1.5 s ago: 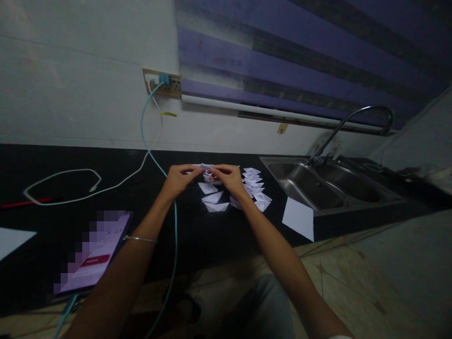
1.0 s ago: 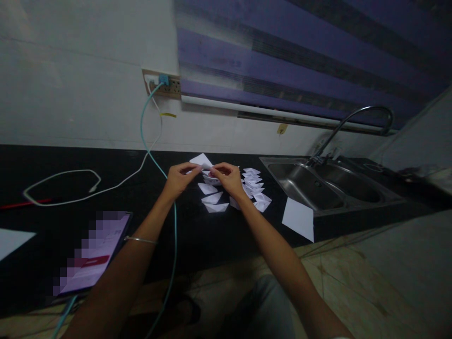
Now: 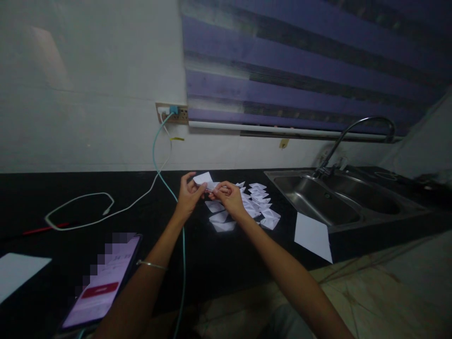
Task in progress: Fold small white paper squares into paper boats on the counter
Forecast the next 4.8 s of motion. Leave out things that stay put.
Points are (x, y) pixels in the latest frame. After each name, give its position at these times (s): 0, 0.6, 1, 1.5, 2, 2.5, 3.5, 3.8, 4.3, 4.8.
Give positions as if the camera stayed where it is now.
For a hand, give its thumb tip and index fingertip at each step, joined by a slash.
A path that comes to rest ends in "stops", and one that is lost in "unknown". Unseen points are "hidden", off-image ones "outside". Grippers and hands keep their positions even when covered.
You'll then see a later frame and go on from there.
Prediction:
left hand: (207, 184)/(195, 176) (210, 185)/(203, 199) (209, 185)/(204, 199) (214, 190)/(210, 206) (212, 186)/(205, 200) (208, 185)/(206, 200) (211, 190)/(207, 199) (211, 190)/(205, 199) (209, 190)/(200, 183) (208, 192)/(200, 183)
right hand: (212, 190)/(216, 189) (211, 194)/(216, 189) (211, 195)/(216, 191) (211, 196)/(215, 193) (211, 194)/(216, 192) (212, 193)/(215, 191) (207, 197)/(205, 194) (208, 197)/(205, 194) (214, 190)/(215, 195) (216, 189)/(217, 184)

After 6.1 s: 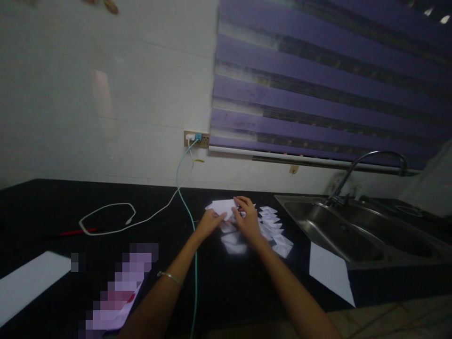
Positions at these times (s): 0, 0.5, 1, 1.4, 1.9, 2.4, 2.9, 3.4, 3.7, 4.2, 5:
left hand: (231, 214)/(227, 222) (233, 214)/(229, 222) (233, 214)/(229, 223) (233, 215)/(232, 221) (230, 214)/(232, 215) (232, 214)/(231, 218) (231, 213)/(231, 216) (227, 211)/(226, 211) (220, 208)/(217, 200) (218, 211)/(217, 201) (221, 214)/(218, 209)
right hand: (235, 208)/(233, 197) (236, 208)/(235, 197) (235, 208)/(234, 199) (235, 208)/(233, 201) (235, 208)/(232, 200) (235, 209)/(234, 204) (237, 209)/(240, 206) (238, 210)/(238, 211) stops

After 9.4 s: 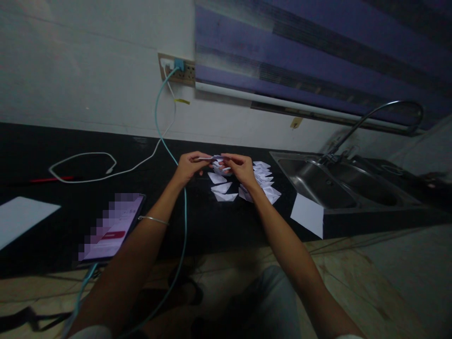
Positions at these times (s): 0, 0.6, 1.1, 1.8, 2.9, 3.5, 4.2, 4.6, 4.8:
left hand: (211, 162)/(211, 159) (212, 163)/(214, 159) (212, 162)/(213, 165) (211, 158)/(207, 160) (215, 162)/(213, 163) (214, 161)/(212, 152) (215, 161)/(210, 149) (219, 167)/(214, 176) (219, 167)/(213, 175)
right hand: (224, 159)/(221, 155) (223, 161)/(219, 158) (222, 162)/(219, 165) (224, 161)/(224, 161) (216, 163)/(216, 165) (216, 162)/(217, 161) (220, 161)/(226, 159) stops

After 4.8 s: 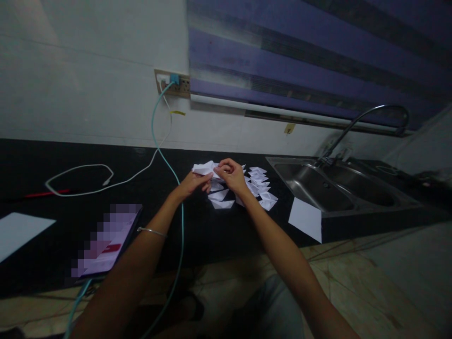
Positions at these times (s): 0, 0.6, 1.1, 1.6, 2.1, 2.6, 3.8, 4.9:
partly folded white paper: (208, 169) (209, 169) (210, 168) (202, 164) (199, 170) (211, 174) (211, 181) (211, 181)
left hand: (215, 175)/(209, 183) (204, 162)/(204, 184) (206, 163)/(205, 177) (205, 162)/(202, 170) (195, 159)/(202, 170) (211, 168)/(213, 177) (214, 174)/(212, 181) (211, 173)/(210, 180)
right hand: (214, 169)/(219, 168) (216, 169)/(220, 168) (216, 168)/(221, 168) (207, 176)/(212, 170) (201, 184)/(203, 181) (214, 169)/(215, 177) (213, 176)/(217, 184) (211, 174)/(211, 180)

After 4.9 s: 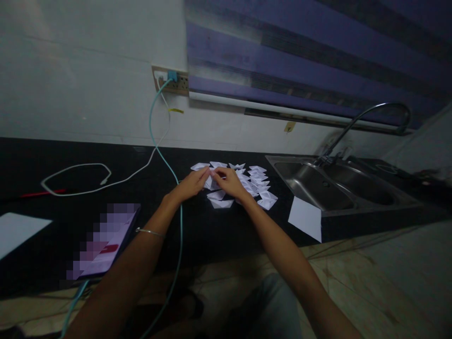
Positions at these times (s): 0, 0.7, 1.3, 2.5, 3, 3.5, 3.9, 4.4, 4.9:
partly folded white paper: (210, 180) (209, 185) (209, 179) (199, 172) (203, 169) stops
left hand: (211, 172)/(209, 179) (213, 175)/(213, 181) (209, 173)/(208, 178) (194, 156)/(193, 166) (195, 153)/(199, 165) (194, 154)/(191, 165) (195, 154)/(195, 166) stops
right hand: (210, 173)/(210, 179) (212, 173)/(212, 176) (209, 173)/(209, 175) (199, 187)/(203, 182) (207, 178)/(207, 180) stops

